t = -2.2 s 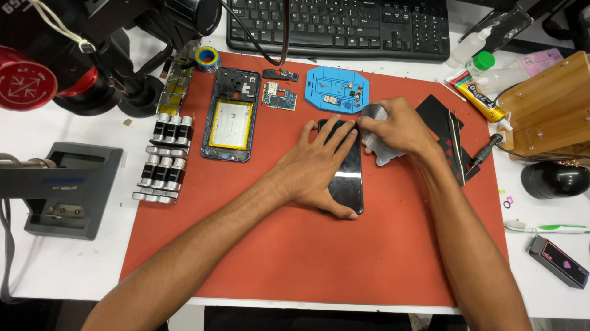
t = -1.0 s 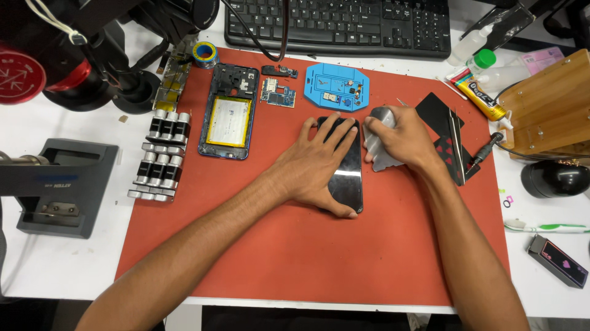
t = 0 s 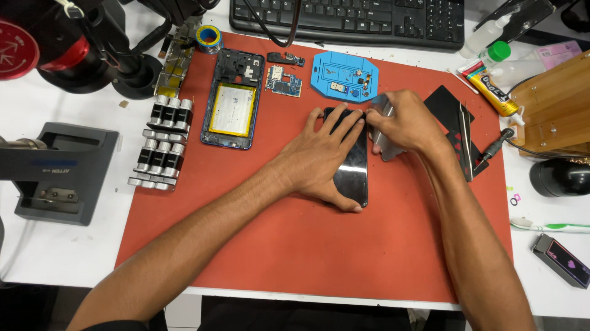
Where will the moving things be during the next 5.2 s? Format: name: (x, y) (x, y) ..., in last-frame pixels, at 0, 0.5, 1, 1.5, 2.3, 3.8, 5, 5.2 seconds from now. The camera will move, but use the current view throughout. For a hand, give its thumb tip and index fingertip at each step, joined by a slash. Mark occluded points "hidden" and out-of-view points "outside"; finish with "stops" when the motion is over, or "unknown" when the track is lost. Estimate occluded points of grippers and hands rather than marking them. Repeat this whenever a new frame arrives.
thin metal pry card: (385, 130) (384, 139) (386, 132) (383, 130) (384, 148) (384, 149) (383, 134) (383, 137)
right hand: (361, 119)/(374, 127) (360, 133)/(370, 140) (363, 120)/(368, 127) (359, 120)/(367, 129) (360, 139)/(374, 149) (360, 141)/(373, 150) (357, 126)/(369, 137) (358, 129)/(369, 140)

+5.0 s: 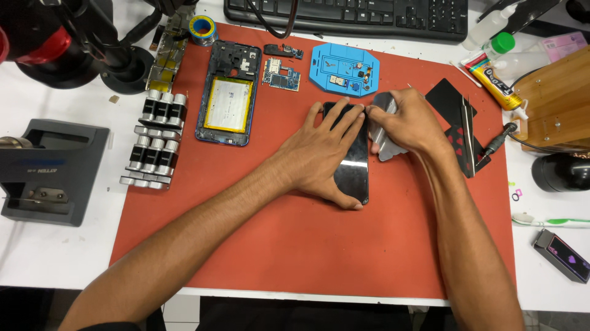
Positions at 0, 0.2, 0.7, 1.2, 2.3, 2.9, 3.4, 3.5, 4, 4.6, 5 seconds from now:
thin metal pry card: (383, 128) (384, 131) (383, 136) (384, 151) (388, 206) (385, 199) (385, 161) (384, 152) (384, 127) (383, 125) (387, 176)
right hand: (357, 120)/(369, 131) (357, 123)/(370, 134) (358, 130)/(368, 141) (361, 144)/(377, 156) (367, 194)/(379, 213) (367, 187)/(375, 206) (365, 151)/(374, 163) (363, 145)/(375, 157) (359, 120)/(375, 133) (363, 115)/(379, 127) (364, 167)/(376, 182)

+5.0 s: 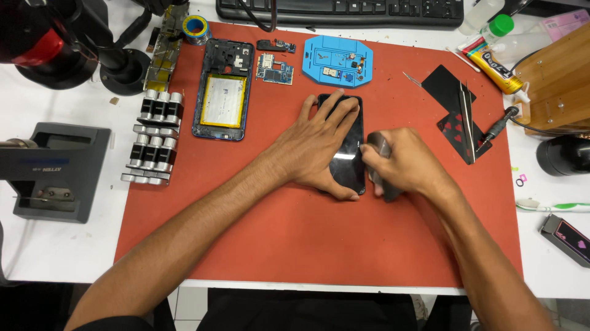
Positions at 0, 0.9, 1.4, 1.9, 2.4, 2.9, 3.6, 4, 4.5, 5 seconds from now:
thin metal pry card: (382, 165) (379, 158) (378, 119) (392, 170) (400, 139) (398, 125) (398, 191) (403, 145) (386, 154) (379, 157)
left hand: (361, 205)/(354, 118) (360, 204)/(357, 111) (360, 203)/(356, 111) (361, 204)/(355, 113) (357, 203)/(359, 104) (349, 205)/(358, 87) (351, 205)/(356, 95) (347, 204)/(356, 97) stops
right hand: (359, 158)/(371, 172) (361, 146)/(372, 163) (355, 113)/(367, 125) (365, 152)/(373, 170) (383, 114)/(380, 126) (392, 90)/(386, 98) (366, 168)/(363, 180) (392, 118)/(378, 127) (363, 165)/(374, 148) (364, 163)/(373, 150)

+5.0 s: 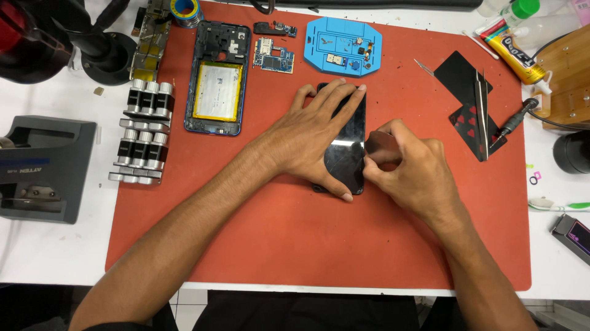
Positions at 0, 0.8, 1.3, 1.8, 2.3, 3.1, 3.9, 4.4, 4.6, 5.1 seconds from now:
thin metal pry card: (385, 154) (410, 164) (405, 160) (410, 115) (427, 104) (405, 96) (437, 83) (440, 76) (444, 75) (450, 79)
black phone screen: (340, 139) (332, 139) (323, 137) (324, 137) (333, 139) (335, 141) stops
left hand: (352, 204)/(362, 91) (341, 207)/(361, 86) (332, 203)/(343, 83) (326, 203)/(347, 91) (336, 202)/(347, 89) (338, 203)/(351, 92) (343, 205)/(356, 94) stops
right hand: (369, 160)/(380, 146) (382, 158)/(388, 146) (391, 137)/(388, 138) (411, 96)/(400, 94) (445, 76)/(427, 76) (396, 70)/(388, 69) (423, 57)/(423, 62) (429, 55)/(437, 55) (436, 54)/(430, 66) (433, 53)/(426, 63)

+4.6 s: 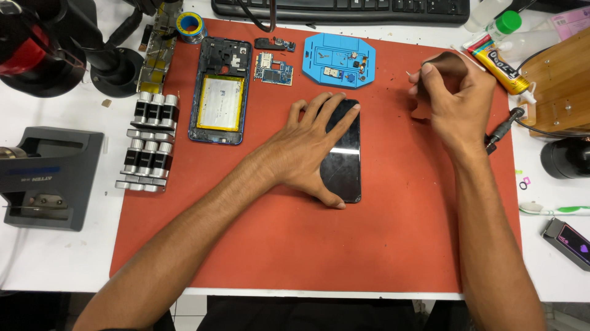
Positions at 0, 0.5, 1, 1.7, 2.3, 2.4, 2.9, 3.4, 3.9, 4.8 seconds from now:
thin metal pry card: (435, 86) (441, 90) (436, 93) (425, 105) (382, 118) (381, 117) (380, 119) (380, 120) (375, 117) (375, 127)
right hand: (427, 67)/(422, 78) (424, 66)/(417, 75) (422, 79)/(425, 84) (400, 86)/(401, 86) (363, 99)/(367, 104) (361, 98)/(362, 103) (362, 98)/(370, 109) (364, 101)/(368, 109) (356, 101)/(380, 113) (363, 111)/(377, 122)

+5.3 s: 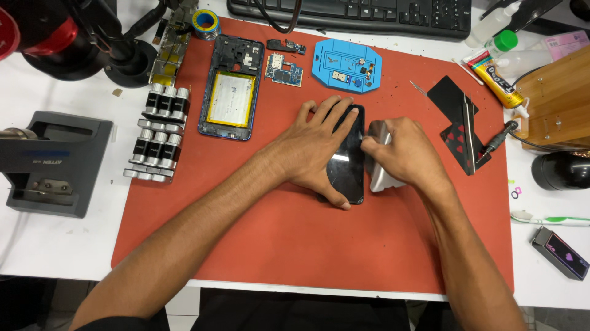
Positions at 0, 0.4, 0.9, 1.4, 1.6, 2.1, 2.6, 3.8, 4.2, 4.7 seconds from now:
thin metal pry card: (379, 156) (379, 180) (381, 211) (405, 132) (384, 120) (384, 125) (381, 126) (378, 202) (385, 219) (388, 130)
right hand: (368, 139)/(379, 152) (369, 165)/(384, 176) (370, 194)/(381, 218) (392, 105)/(401, 130) (367, 102)/(373, 122) (369, 107)/(374, 122) (368, 114)/(373, 128) (371, 198)/(373, 226) (373, 210)/(376, 235) (374, 109)/(385, 127)

